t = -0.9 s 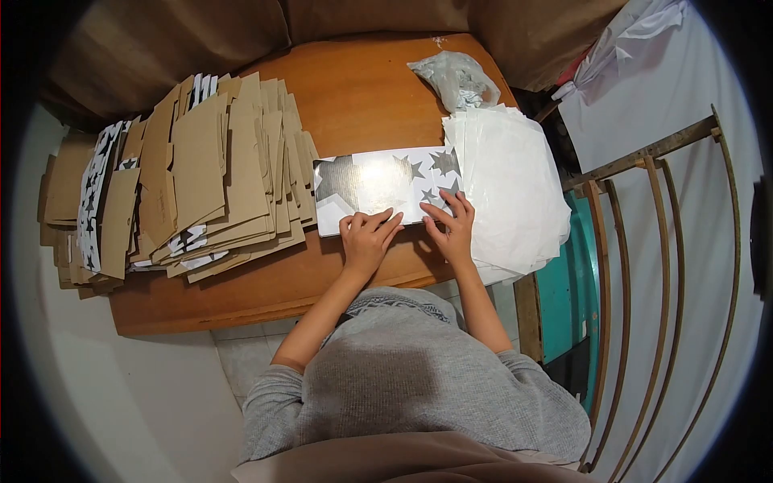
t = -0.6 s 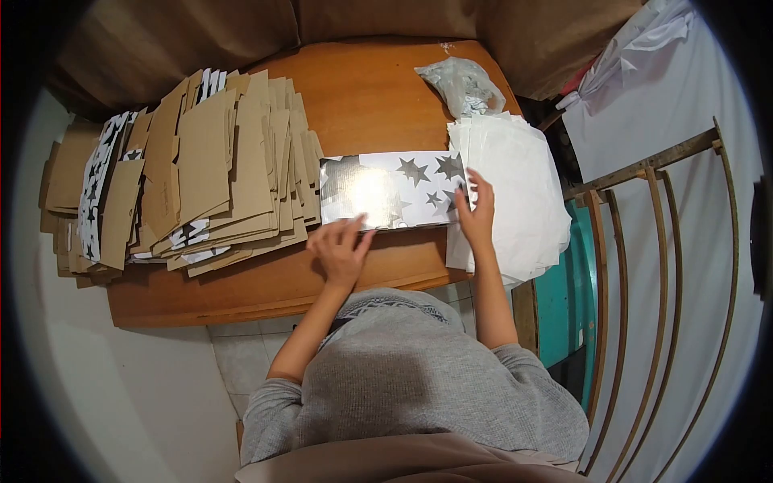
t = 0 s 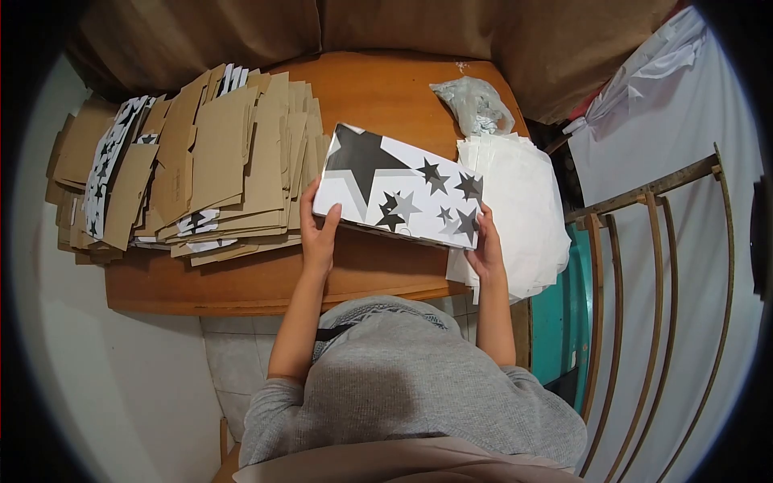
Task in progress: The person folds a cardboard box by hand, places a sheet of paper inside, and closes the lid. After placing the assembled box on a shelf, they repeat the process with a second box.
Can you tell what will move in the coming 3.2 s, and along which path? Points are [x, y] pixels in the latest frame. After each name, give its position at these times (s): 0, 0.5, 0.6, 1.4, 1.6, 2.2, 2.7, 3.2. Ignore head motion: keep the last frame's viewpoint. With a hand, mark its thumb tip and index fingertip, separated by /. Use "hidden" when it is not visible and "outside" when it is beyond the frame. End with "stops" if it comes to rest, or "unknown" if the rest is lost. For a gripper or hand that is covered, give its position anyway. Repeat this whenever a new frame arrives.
white shoebox with black and gray stars: [400, 186] [377, 184] [370, 181] [239, 184] [162, 196] hidden hidden hidden
left hand: [335, 204]/[317, 178] [301, 156]/[270, 134] [304, 163]/[273, 144] [246, 275]/[201, 231] [229, 326]/[149, 267] unknown
right hand: [478, 213]/[473, 200] [464, 209]/[445, 191] [456, 205]/[435, 190] [342, 231]/[327, 172] [267, 225]/[257, 168] [52, 238]/[61, 170] unknown

